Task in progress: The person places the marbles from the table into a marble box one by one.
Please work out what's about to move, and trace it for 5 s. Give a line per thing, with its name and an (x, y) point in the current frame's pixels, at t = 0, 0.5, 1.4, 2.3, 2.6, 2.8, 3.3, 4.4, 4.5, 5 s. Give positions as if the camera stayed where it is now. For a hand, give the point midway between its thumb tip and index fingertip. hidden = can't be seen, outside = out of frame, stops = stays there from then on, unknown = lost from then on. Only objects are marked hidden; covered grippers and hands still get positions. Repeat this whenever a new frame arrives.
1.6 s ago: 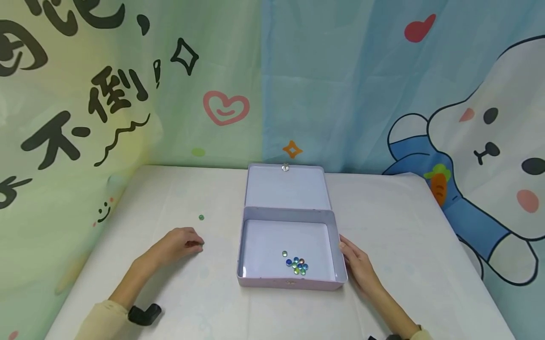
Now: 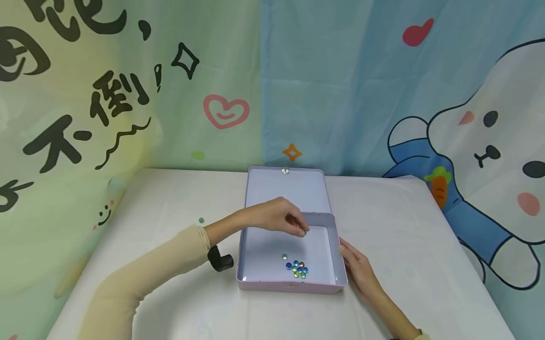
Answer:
green glass marble: (305, 233) (324, 244) (322, 256) (305, 273) (300, 278) stops
left hand: (309, 233) (328, 242) (326, 255) (326, 256) (331, 240) (328, 222) (279, 190) (208, 217) (209, 218) (212, 220)

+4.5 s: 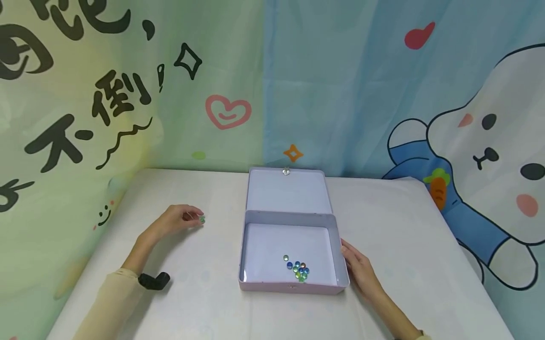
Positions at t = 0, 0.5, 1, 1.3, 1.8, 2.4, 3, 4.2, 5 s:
green glass marble: (202, 220) (204, 222) (210, 217) (227, 213) (260, 211) (307, 220) (319, 249) hidden (313, 268)
left hand: (210, 219) (213, 221) (218, 217) (234, 214) (266, 213) (310, 221) (322, 248) (329, 262) (302, 218)

